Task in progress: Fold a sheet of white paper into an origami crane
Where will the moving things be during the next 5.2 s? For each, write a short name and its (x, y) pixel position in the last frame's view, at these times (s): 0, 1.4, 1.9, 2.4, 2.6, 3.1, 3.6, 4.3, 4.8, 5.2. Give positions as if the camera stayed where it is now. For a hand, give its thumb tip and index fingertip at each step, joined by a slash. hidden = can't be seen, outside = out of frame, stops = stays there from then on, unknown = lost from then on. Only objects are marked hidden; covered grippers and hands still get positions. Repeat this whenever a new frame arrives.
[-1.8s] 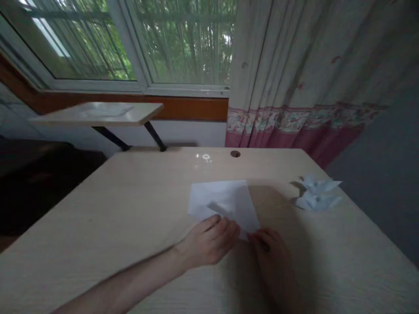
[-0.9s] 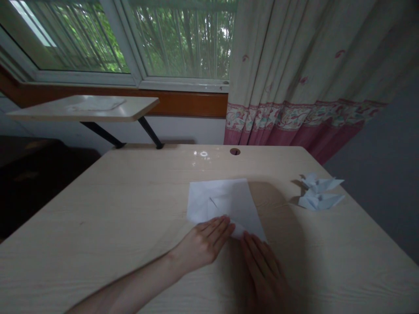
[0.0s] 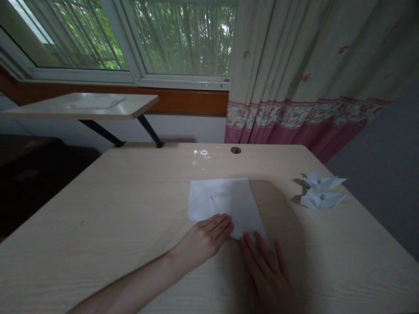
white paper sheet: (226, 205) (232, 197) stops
left hand: (224, 236)/(233, 228) (231, 216)/(229, 207) (230, 217)/(230, 207) (230, 218)/(231, 209) (229, 215)/(231, 209) (223, 215)/(231, 209) (221, 213)/(231, 209) (222, 218)/(230, 208) (229, 227)/(230, 208) (238, 236)/(233, 210)
right hand: (256, 269)/(241, 243) (256, 265)/(241, 243) (254, 265)/(241, 243) (259, 276)/(246, 254) (263, 276)/(248, 258) (260, 258)/(250, 247) (244, 249)/(231, 232) (244, 249)/(231, 231) (255, 245)/(239, 227) (261, 244)/(243, 227)

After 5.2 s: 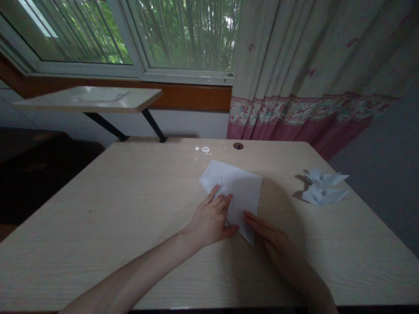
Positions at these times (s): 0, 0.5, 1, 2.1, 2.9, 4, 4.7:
left hand: (239, 228)/(234, 204) (252, 245)/(234, 200) (250, 243)/(234, 202) (233, 205)/(235, 195) stops
right hand: (262, 236)/(244, 220) (263, 235)/(248, 218) (263, 235)/(248, 219) (252, 248)/(240, 232) (253, 249)/(240, 231) (234, 222)/(234, 219) (241, 232)/(243, 234)

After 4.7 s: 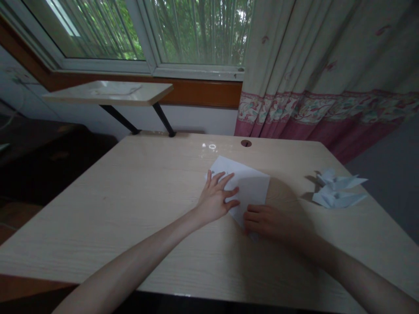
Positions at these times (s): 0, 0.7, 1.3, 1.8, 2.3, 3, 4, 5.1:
left hand: (238, 203)/(239, 193) (238, 204)/(239, 192) (237, 204)/(239, 192) (230, 203)/(240, 191) (232, 205)/(234, 199) (236, 221)/(234, 206) (251, 242)/(246, 207) (246, 244)/(233, 204)
right hand: (245, 229)/(247, 232) (254, 241)/(256, 242) (250, 235)/(251, 235) (251, 236)/(247, 228) (250, 234)/(246, 227) (254, 208)/(253, 214) (263, 195)/(259, 191) (260, 212)/(250, 198)

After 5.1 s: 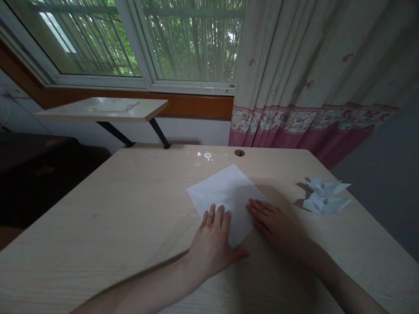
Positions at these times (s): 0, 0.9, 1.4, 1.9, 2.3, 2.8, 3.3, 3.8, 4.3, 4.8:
white paper sheet: (230, 201) (241, 217) (243, 217) (246, 217) (245, 214) (244, 214) (239, 214) (236, 215) (232, 216) (227, 223)
left hand: (244, 256)/(230, 215) (241, 261)/(238, 242) (234, 253)/(237, 242) unknown
right hand: (256, 221)/(246, 207) (262, 263)/(253, 238) (281, 270)/(263, 240) (280, 245)/(261, 239) (272, 230)/(268, 234) (271, 220)/(273, 221) (264, 252)/(254, 228) (243, 248)/(245, 224) (245, 241)/(241, 222) (247, 239)/(238, 222)

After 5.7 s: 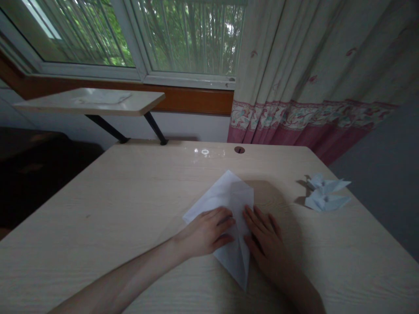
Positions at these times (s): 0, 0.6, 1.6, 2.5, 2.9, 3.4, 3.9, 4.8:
white paper sheet: (227, 221) (226, 221) (224, 210) stops
left hand: (232, 240)/(236, 225) (233, 238)/(239, 225) (237, 216)/(238, 213) stops
right hand: (248, 236)/(242, 214) (250, 235)/(243, 212) (247, 240)/(241, 220) (248, 242)/(242, 222) (249, 247)/(243, 226) (252, 258)/(247, 231) (250, 258)/(246, 231) (258, 261)/(248, 232)

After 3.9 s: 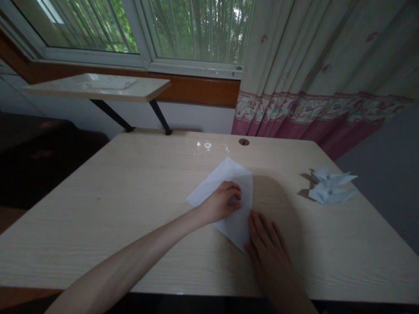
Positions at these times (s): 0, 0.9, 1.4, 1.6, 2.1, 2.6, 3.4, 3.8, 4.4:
right hand: (251, 244)/(248, 219) (258, 247)/(250, 220) (263, 228)/(255, 210) (258, 211)/(253, 211) (255, 207)/(256, 211) (259, 210)/(253, 213) (256, 235)/(253, 241) (257, 245)/(254, 252) (259, 256)/(255, 265)

